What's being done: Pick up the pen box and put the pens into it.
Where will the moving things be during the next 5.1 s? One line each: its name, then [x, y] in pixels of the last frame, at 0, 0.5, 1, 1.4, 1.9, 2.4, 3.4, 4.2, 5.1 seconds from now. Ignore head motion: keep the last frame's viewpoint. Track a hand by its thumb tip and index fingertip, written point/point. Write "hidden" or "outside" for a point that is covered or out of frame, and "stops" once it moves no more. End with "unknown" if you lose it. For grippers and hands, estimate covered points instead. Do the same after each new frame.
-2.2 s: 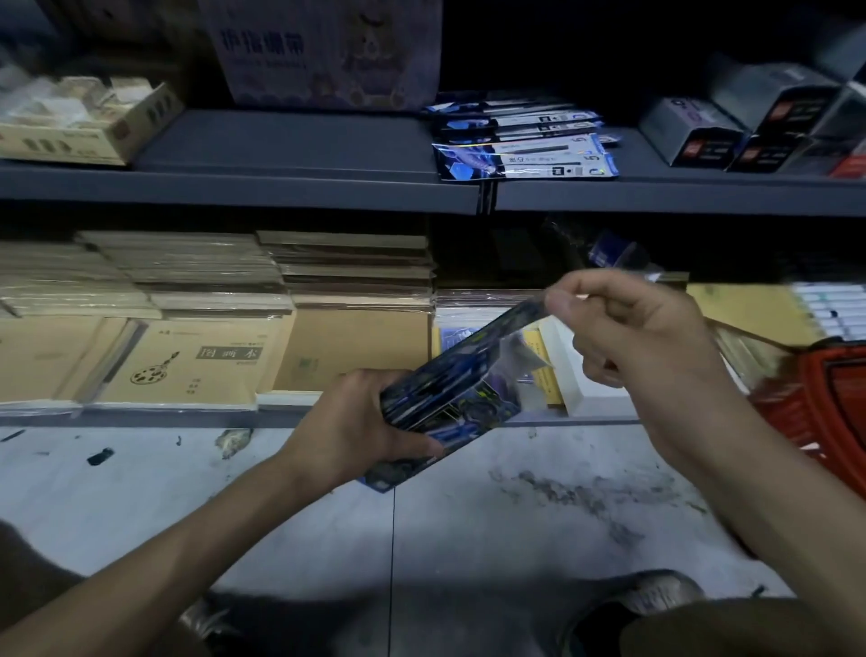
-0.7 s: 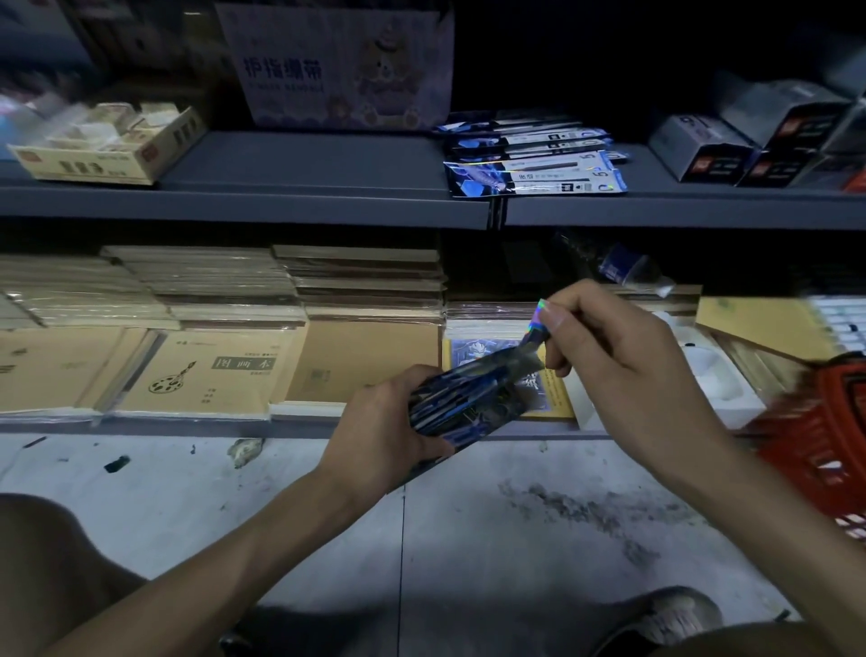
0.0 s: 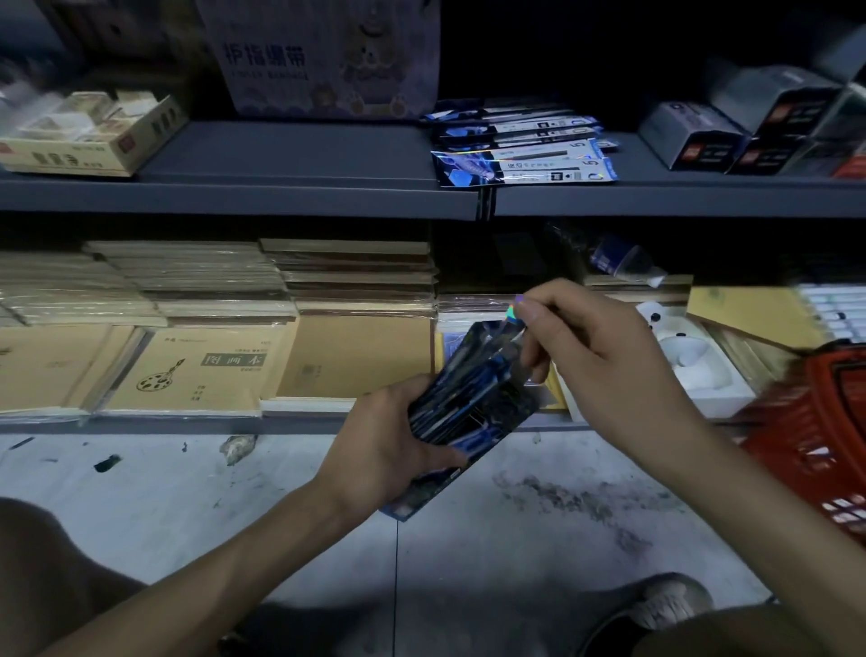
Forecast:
dark printed pen box: [467, 440] [437, 438] [424, 435] [435, 423] [442, 416] [464, 417] [461, 415] [459, 419] [485, 475]
bunch of blue pen packets: [449, 386] [418, 388] [398, 369] [401, 363] [405, 373] [432, 395] [423, 391] [417, 389] [447, 425]
holographic blue pen packet: [476, 373] [538, 281] [557, 310] [577, 299] [582, 309] [530, 358] [495, 366] [488, 361] hidden
left hand: [467, 458]/[455, 401] [449, 449]/[431, 416] [439, 443]/[423, 411] [442, 435]/[427, 404] [442, 435]/[428, 405] [456, 440]/[449, 397] [453, 443]/[450, 399] [455, 445]/[441, 416] [486, 496]/[475, 455]
right hand: [526, 307]/[515, 334] [654, 239]/[632, 262] [628, 299]/[632, 296] [609, 294]/[628, 313] [607, 299]/[621, 314] [520, 366]/[540, 338] [480, 357]/[497, 372] [479, 374]/[521, 376] [501, 331]/[513, 336]

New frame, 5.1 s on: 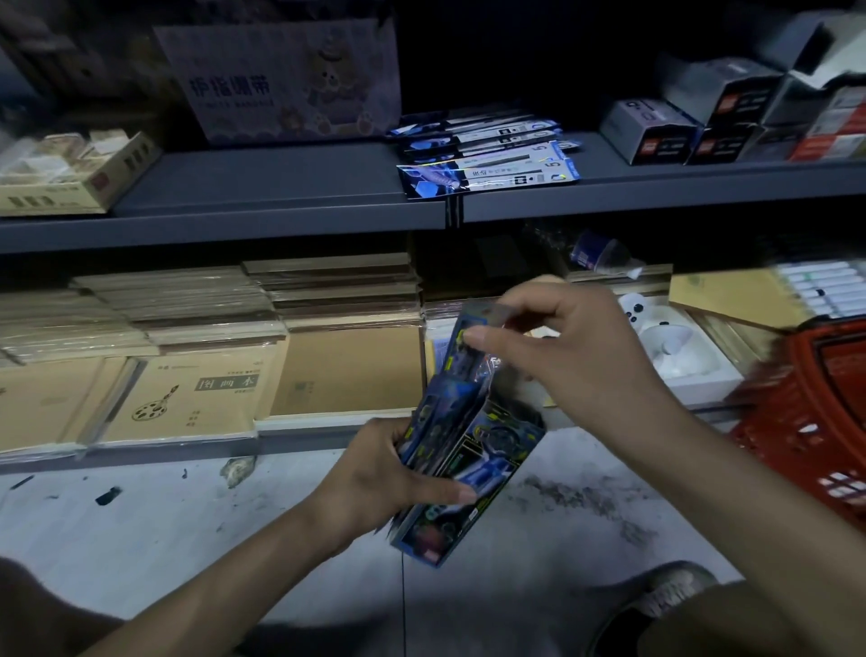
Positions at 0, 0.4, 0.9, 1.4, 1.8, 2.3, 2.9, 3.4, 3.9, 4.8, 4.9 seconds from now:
dark printed pen box: [471, 477] [445, 442] [454, 414] [462, 412] [462, 407] [465, 404] [446, 401] [454, 399] [428, 437] [442, 481] [438, 470]
bunch of blue pen packets: [430, 431] [395, 406] [406, 396] [419, 402] [421, 396] [424, 392] [409, 391] [419, 388] [387, 404] [409, 428] [407, 418]
holographic blue pen packet: [457, 377] [584, 272] [565, 315] [567, 315] [505, 353] [491, 348] hidden hidden hidden hidden hidden
left hand: [472, 498]/[460, 458] [446, 460]/[429, 443] [447, 437]/[433, 415] [450, 436]/[444, 394] [444, 436]/[442, 395] [450, 431]/[448, 383] [439, 429]/[436, 380] [442, 419]/[438, 368] [432, 457]/[419, 431] [444, 492]/[434, 468] [443, 481]/[431, 458]
right hand: [469, 334]/[481, 338] [646, 227]/[660, 245] [625, 275]/[641, 285] [621, 277]/[639, 286] [519, 341]/[536, 352] [474, 364]/[496, 378] [465, 367]/[474, 382] [468, 374]/[473, 384] [476, 328]/[511, 369] [428, 396]/[441, 392] [428, 386]/[439, 385]

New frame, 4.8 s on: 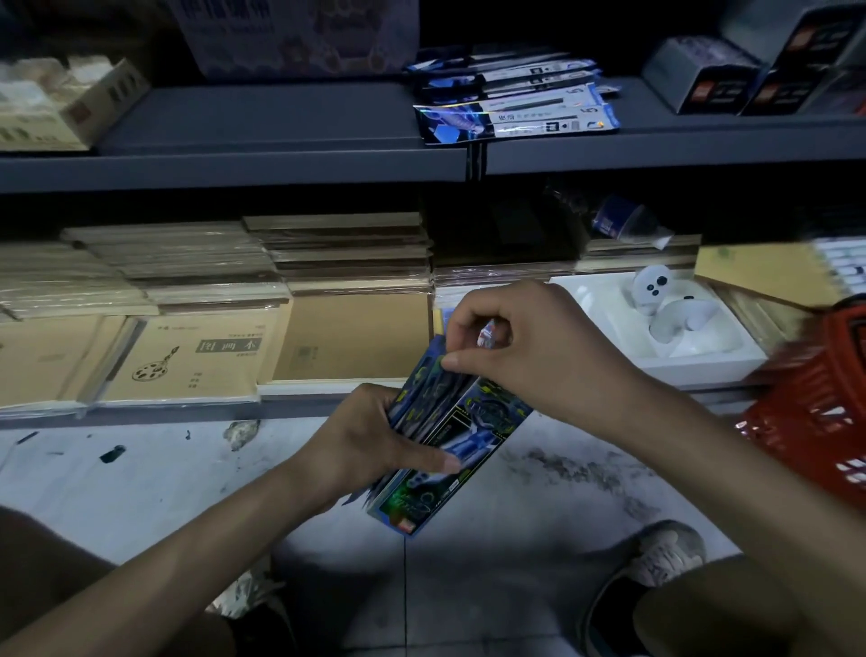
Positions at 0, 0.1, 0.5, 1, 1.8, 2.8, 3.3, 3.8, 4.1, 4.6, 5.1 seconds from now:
dark printed pen box: [453, 454] [450, 443] [448, 401] [439, 382] [442, 378] [481, 361] [488, 351] [491, 347] [492, 346] stops
bunch of blue pen packets: [419, 397] [418, 387] [421, 355] [403, 351] [404, 347] [432, 365] [439, 361] [443, 357] stops
holographic blue pen packet: hidden hidden [428, 345] [508, 238] [632, 212] [680, 275] [647, 292] [576, 308] [544, 314] [534, 320] [511, 321]
left hand: [456, 465]/[445, 440] [455, 454]/[443, 430] [453, 413]/[431, 392] [445, 398]/[429, 375] [437, 386]/[435, 353] [456, 392]/[451, 344] [459, 386]/[453, 331] [461, 385]/[456, 326] [463, 387]/[455, 327] [466, 384]/[458, 323] [457, 380]/[454, 319]
right hand: [443, 363]/[457, 360] [443, 353]/[456, 352] [457, 305]/[464, 303] [614, 171]/[621, 155] [641, 316]/[619, 298] [547, 319]/[560, 349] [572, 288]/[571, 346] [576, 287]/[589, 338] [556, 290]/[569, 347] [548, 315]/[577, 357] [522, 349]/[567, 386]

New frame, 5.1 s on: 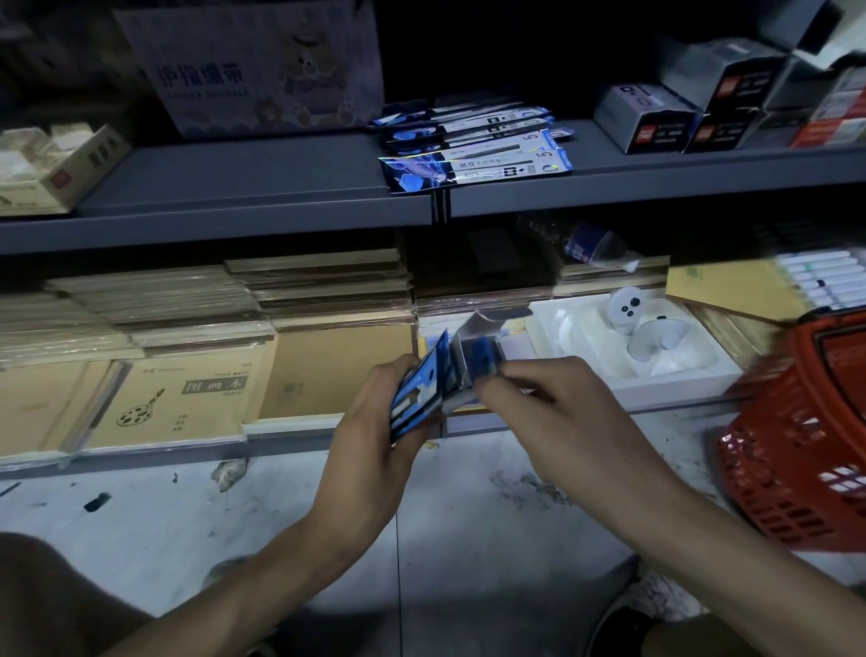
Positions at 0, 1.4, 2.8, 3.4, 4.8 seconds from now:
dark printed pen box: [464, 375] [470, 384] [457, 415] [468, 467] [446, 419]
bunch of blue pen packets: [419, 389] [427, 392] [435, 396] [440, 434] [410, 408]
holographic blue pen packet: hidden hidden hidden [449, 404] [600, 314]
left hand: [432, 416]/[426, 357] [431, 422]/[433, 372] [426, 435]/[424, 383] [461, 484]/[456, 422] [427, 442]/[425, 384]
right hand: [486, 387]/[530, 422] [522, 353]/[504, 348] [505, 372]/[498, 379] [494, 355]/[520, 353] [680, 250]/[686, 251]

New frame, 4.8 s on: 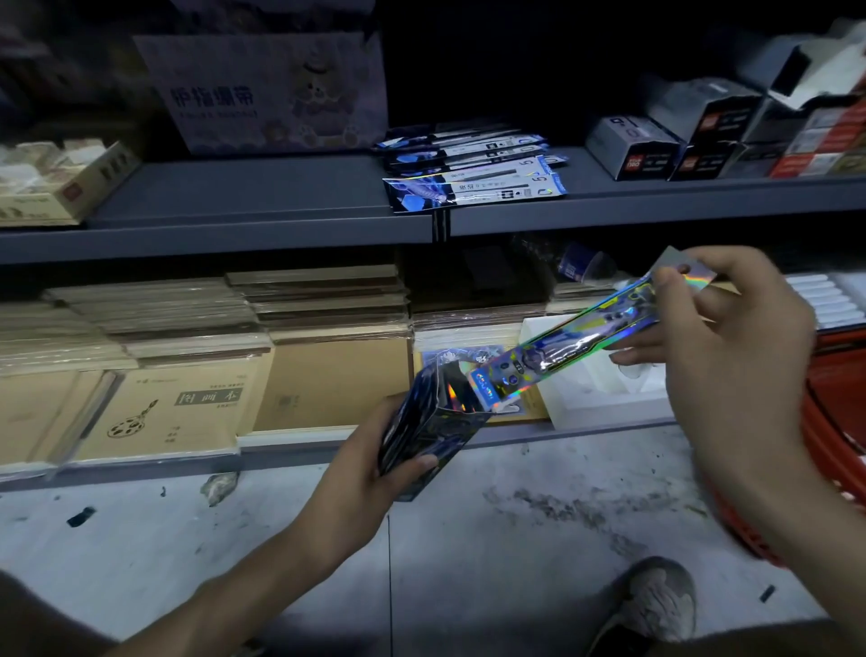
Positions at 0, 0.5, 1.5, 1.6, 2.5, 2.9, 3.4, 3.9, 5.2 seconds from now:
dark printed pen box: [444, 431] [445, 418] [464, 411] [463, 406] [471, 395] [477, 396] [485, 394] [477, 397] [466, 409]
bunch of blue pen packets: [409, 420] [410, 411] [423, 417] [422, 413] [426, 411] [430, 416] [432, 416] [429, 413] [430, 409]
holographic blue pen packet: [593, 331] [585, 333] [548, 345] [536, 352] [492, 382] hidden hidden hidden hidden
left hand: [425, 453]/[423, 396] [426, 446]/[423, 392] [437, 445]/[429, 394] [437, 441]/[429, 388] [433, 437]/[428, 387] [434, 440]/[431, 389] [438, 440]/[440, 387] [444, 437]/[440, 385] [450, 440]/[442, 389]
right hand: [667, 272]/[672, 273] [656, 265]/[656, 264] [610, 282]/[607, 278] [590, 297]/[595, 296] [493, 392]/[501, 418] [473, 434]/[484, 437] [475, 446]/[469, 433] [484, 438]/[468, 430] [520, 371]/[503, 374]

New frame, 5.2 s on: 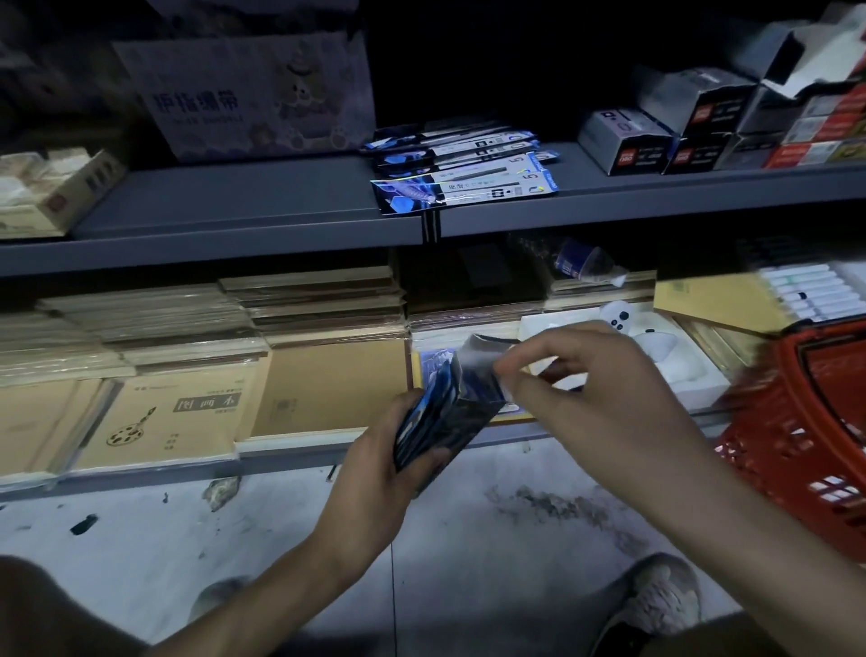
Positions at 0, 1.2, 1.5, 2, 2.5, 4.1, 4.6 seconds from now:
dark printed pen box: [460, 413] [446, 398] [453, 440] [465, 433] [450, 397] [439, 377] hidden
bunch of blue pen packets: [424, 413] [409, 383] [421, 425] [426, 429] [401, 415] [392, 399] hidden
holographic blue pen packet: hidden [422, 401] [449, 396] [521, 326] [621, 297] [587, 291] [596, 292]
left hand: [445, 445]/[436, 393] [387, 451]/[392, 383] [444, 451]/[440, 397] [446, 458]/[444, 399] [427, 442]/[416, 387] [416, 413]/[402, 363] unknown
right hand: [511, 375]/[493, 378] [504, 347]/[488, 357] [459, 401]/[463, 331] [549, 301]/[566, 304] [663, 245]/[688, 275] [618, 247]/[662, 298] [615, 268]/[606, 292]

